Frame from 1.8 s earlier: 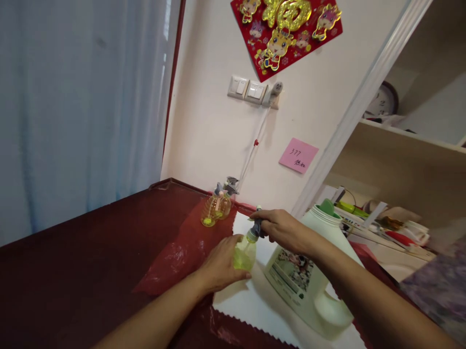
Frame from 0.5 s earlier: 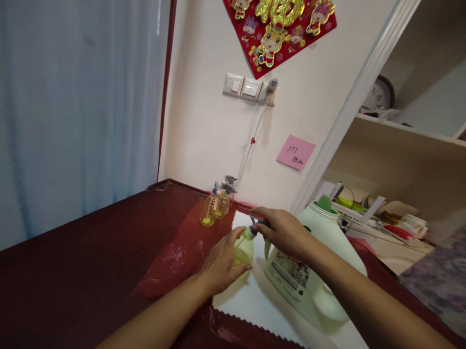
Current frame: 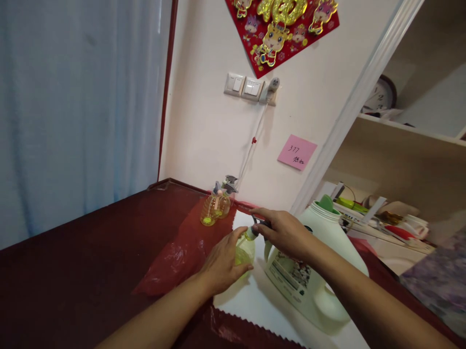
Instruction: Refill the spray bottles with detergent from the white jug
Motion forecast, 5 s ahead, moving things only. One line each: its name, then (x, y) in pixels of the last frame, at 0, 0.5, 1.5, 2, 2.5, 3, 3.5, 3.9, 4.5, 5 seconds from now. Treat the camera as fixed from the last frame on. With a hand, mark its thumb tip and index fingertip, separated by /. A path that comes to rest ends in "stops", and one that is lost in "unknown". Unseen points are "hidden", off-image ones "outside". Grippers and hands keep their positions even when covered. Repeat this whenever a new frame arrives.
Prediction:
grey spray head with pale green trigger: (259, 226) (260, 225) (260, 226) (260, 225) (259, 229) (262, 231) (257, 229) (252, 219) (255, 222) (254, 224)
right hand: (255, 226)/(247, 213) (254, 227)/(246, 212) (250, 228)/(245, 212) (250, 228)/(246, 211) (256, 222)/(245, 217) (268, 224)/(250, 217) (261, 234)/(251, 225) (256, 229)/(251, 223) (262, 228)/(243, 220) (255, 230)/(245, 222)

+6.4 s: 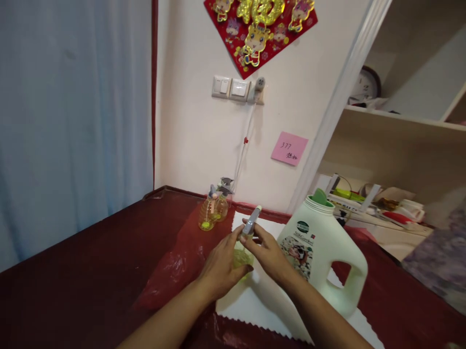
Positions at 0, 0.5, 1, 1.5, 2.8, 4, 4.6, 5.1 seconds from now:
left hand: (249, 266)/(244, 227) (248, 259)/(240, 226) (246, 258)/(237, 225) (244, 257)/(238, 224) (244, 258)/(238, 224) (252, 260)/(245, 228) stops

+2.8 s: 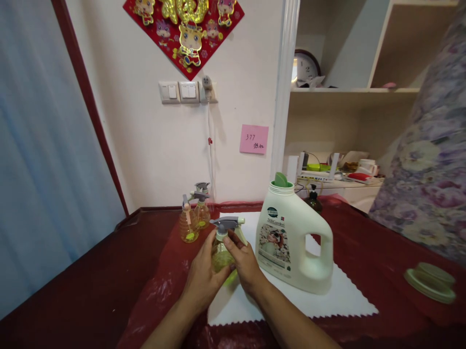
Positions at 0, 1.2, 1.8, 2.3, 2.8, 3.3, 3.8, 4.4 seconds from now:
left hand: (228, 262)/(216, 230) (234, 262)/(223, 232) (233, 264)/(223, 232) (233, 263)/(223, 232) (233, 264)/(223, 232) (232, 263)/(225, 233) (232, 267)/(223, 233) (232, 267)/(217, 231)
right hand: (224, 238)/(220, 230) (223, 241)/(221, 231) (222, 242)/(221, 232) (221, 241)/(220, 230) (225, 237)/(220, 230) (222, 238)/(221, 230) (222, 237)/(220, 232) (216, 247)/(218, 235)

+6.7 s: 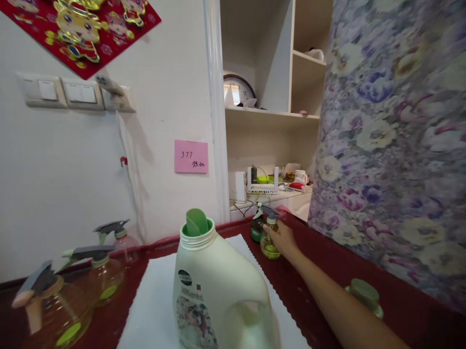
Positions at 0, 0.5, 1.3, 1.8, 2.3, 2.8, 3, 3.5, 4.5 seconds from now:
yellow-green clear spray bottle: (270, 243) (270, 243) (273, 254) stops
right hand: (265, 225)/(267, 223) (264, 226)/(267, 223) (279, 239)/(282, 214) unknown

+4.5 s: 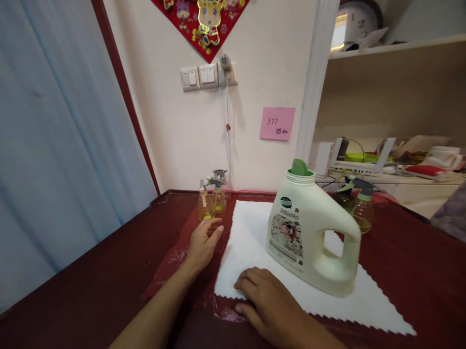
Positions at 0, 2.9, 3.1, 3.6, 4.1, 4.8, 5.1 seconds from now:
ribbed yellow clear spray bottle: (206, 207) (222, 226) (225, 232) (242, 260) (239, 264) (240, 260) (241, 259)
grey spray head with pink trigger: (202, 187) (208, 199) (209, 204) (217, 227) (219, 231) (138, 200) (161, 211)
left hand: (221, 226)/(222, 220) (233, 236)/(222, 212) unknown
right hand: (241, 308)/(234, 295) (248, 276)/(245, 248) (245, 280)/(248, 242) (243, 290)/(249, 239) (245, 294)/(247, 241) (246, 288)/(250, 239) (246, 287)/(250, 240)

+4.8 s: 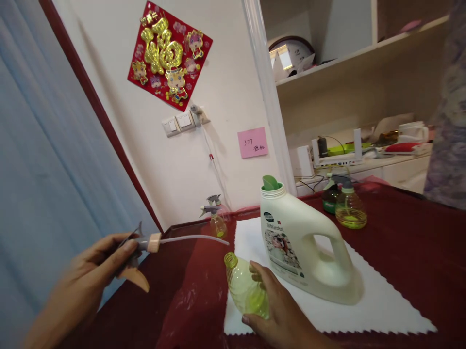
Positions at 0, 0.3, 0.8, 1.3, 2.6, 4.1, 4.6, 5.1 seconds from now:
ribbed yellow clear spray bottle: (247, 288) (248, 287) (248, 285) (249, 285) (250, 285) (218, 267) (221, 269) (222, 272)
grey spray head with pink trigger: (133, 252) (158, 256) (189, 269) (189, 273) (187, 286) stops
left hand: (140, 239)/(140, 235) (164, 245)/(163, 249) (198, 260)/(196, 262) (197, 271)/(194, 267) (222, 262)/(237, 253) (226, 270)/(213, 248) (229, 272)/(216, 250) (230, 276)/(215, 249)

